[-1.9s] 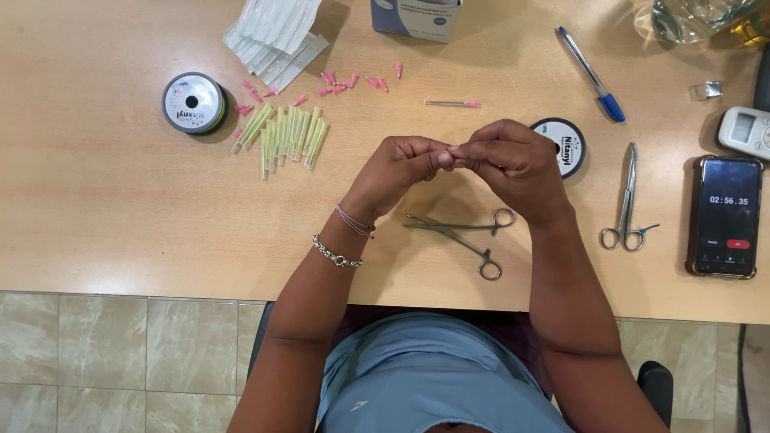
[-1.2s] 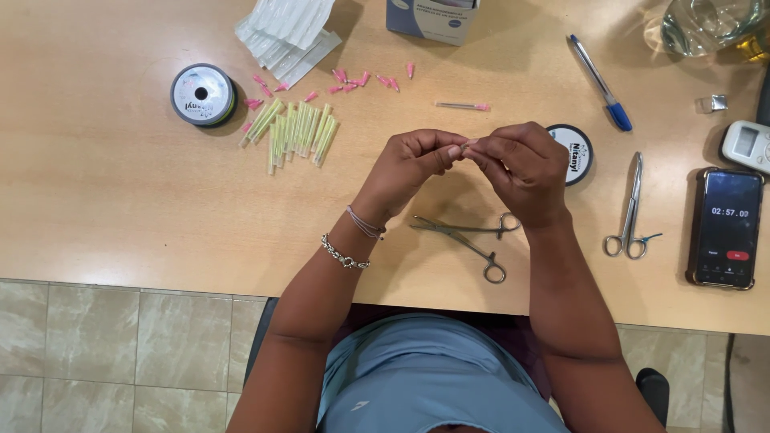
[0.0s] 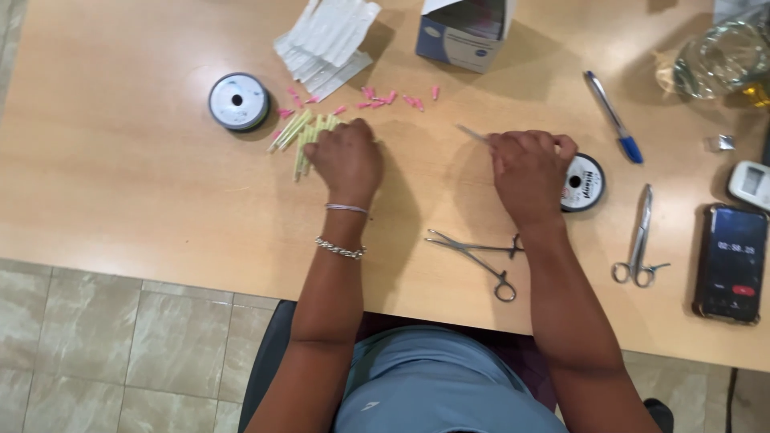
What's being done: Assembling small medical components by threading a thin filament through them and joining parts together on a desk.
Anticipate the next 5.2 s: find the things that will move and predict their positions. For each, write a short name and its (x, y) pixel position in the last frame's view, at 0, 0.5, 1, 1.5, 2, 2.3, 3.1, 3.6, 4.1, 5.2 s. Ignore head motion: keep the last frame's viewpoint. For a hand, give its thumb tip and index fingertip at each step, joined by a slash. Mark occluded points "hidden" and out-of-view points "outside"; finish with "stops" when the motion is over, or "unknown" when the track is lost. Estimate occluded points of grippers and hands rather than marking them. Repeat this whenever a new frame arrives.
needle with pink hub: (480, 136) hidden hidden hidden hidden (500, 140) (473, 156) stops
clear needle cap: (472, 132) hidden hidden hidden hidden hidden hidden (415, 149) stops
black Nitanyl thread spool: (576, 182) (576, 182) (576, 182) (576, 182) (576, 182) (576, 182) (568, 175) (525, 156) (522, 149) (570, 169)
clear tube with yellow filament: (401, 155) (359, 152) stops
left hand: (364, 141)/(364, 140) (460, 175)/(461, 151) (459, 175)/(462, 178) (465, 176)/(468, 180) (470, 182)/(475, 183) (431, 155)/(447, 135) (447, 159)/(448, 135) (508, 200)/(509, 161) (479, 168)/(490, 151) (329, 92)/(332, 88)
right hand: (497, 147)/(494, 139) (471, 164)/(466, 157) (491, 162)/(483, 154) (494, 161)/(485, 149) (493, 160)/(490, 142) (513, 145)/(524, 134) (544, 204)/(570, 142) (502, 195)/(549, 121) (532, 151)/(555, 122) (609, 135)/(588, 126)

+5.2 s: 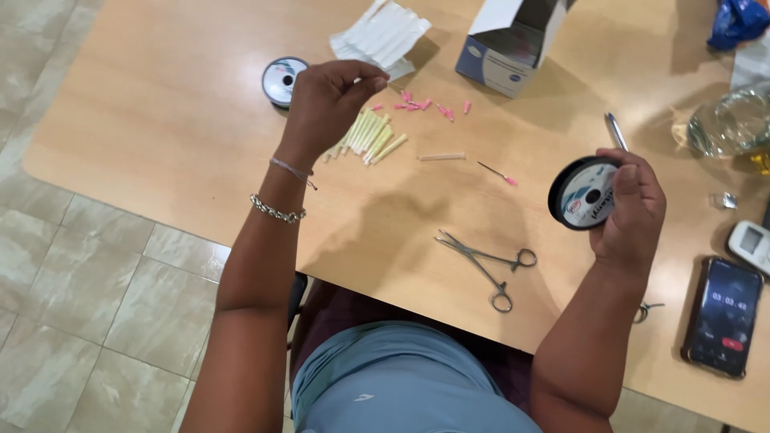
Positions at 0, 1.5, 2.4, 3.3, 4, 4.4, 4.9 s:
black Nitanyl thread spool: (586, 194) (554, 241) (647, 217) (573, 196) stops
left hand: (382, 81)/(385, 79) (307, 93)/(287, 115) (346, 114)/(334, 125) unknown
right hand: (628, 165)/(608, 157) (552, 190)/(536, 201) (687, 185)/(672, 190) (586, 131)/(595, 109) (539, 124)/(538, 128) (582, 141)/(584, 140) (571, 174)/(576, 176)

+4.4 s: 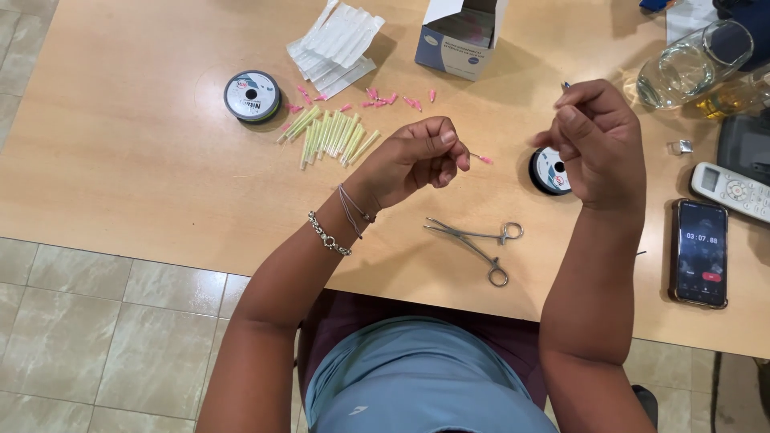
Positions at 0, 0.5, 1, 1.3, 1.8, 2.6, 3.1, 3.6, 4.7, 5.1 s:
thin yellow filament strand: hidden hidden hidden hidden hidden hidden (623, 127) hidden hidden (531, 151)
left hand: (453, 136)/(445, 152) (458, 119)/(456, 131) (436, 122)/(439, 133) (449, 134)/(451, 145) (464, 148)/(461, 160) (448, 138)/(448, 151) (442, 134)/(443, 145) (439, 134)/(442, 145) (454, 153)/(458, 163) (450, 148)/(452, 161)
right hand: (560, 109)/(561, 108) (550, 145)/(556, 146) (600, 124)/(599, 128) (502, 159)/(488, 134) (473, 159)/(473, 154) (618, 119)/(617, 124) (657, 130)/(653, 133) (565, 172)/(598, 103) (496, 158)/(510, 142) (547, 144)/(566, 131)

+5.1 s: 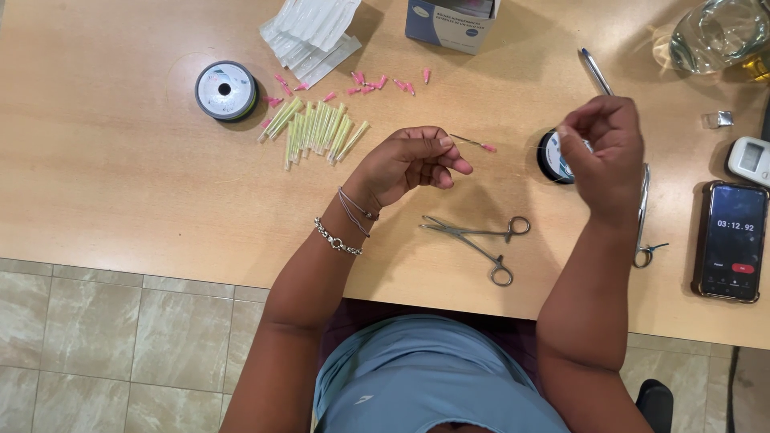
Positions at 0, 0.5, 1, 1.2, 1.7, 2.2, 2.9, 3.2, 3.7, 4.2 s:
thin yellow filament strand: (541, 142) (552, 129) (515, 145) (501, 152) (467, 167) (466, 151) hidden hidden hidden (446, 210)
left hand: (448, 142)/(450, 157) (446, 138)/(448, 152) (448, 140)/(450, 154) (462, 154)/(464, 166) (462, 154)/(461, 166) (457, 149)/(460, 161) (471, 157)/(473, 146) (478, 152)/(478, 137) (467, 143)/(469, 137) (480, 171)/(481, 169)
right hand: (561, 130)/(584, 115) (622, 117)/(645, 109) (578, 161)/(604, 88) (507, 178)/(522, 118) (470, 171)/(474, 149) (475, 158)/(475, 149) (520, 128)/(520, 125) (485, 148)/(485, 145) (472, 157)/(475, 154) (479, 159)/(483, 154)

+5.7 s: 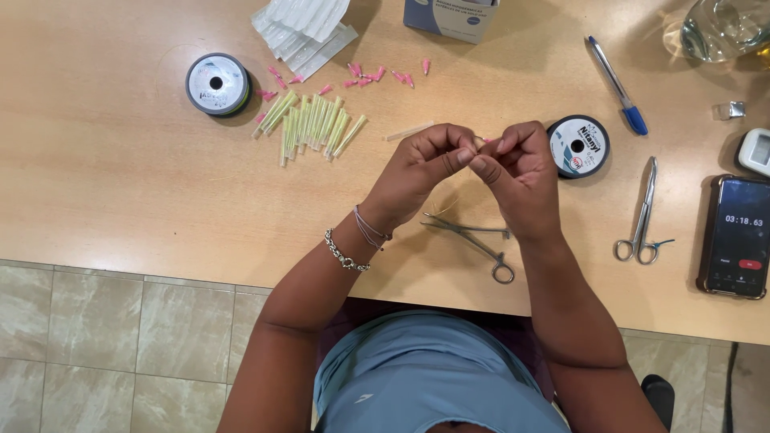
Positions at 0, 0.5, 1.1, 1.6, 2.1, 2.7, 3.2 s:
thin yellow filament strand: (450, 202) (446, 203) (451, 203) (453, 205) (536, 147) (600, 145) (597, 171)
left hand: (474, 149)/(477, 147) (477, 154)/(475, 155) (470, 178)/(472, 173) (469, 175)/(473, 173) (470, 168)/(475, 179) (471, 181)/(478, 191) (460, 187)/(468, 194)
right hand: (478, 156)/(507, 147) (485, 146)/(484, 142) (474, 165)/(474, 153) (476, 157)/(477, 159) (614, 100)/(615, 102) (763, 120)/outside unknown

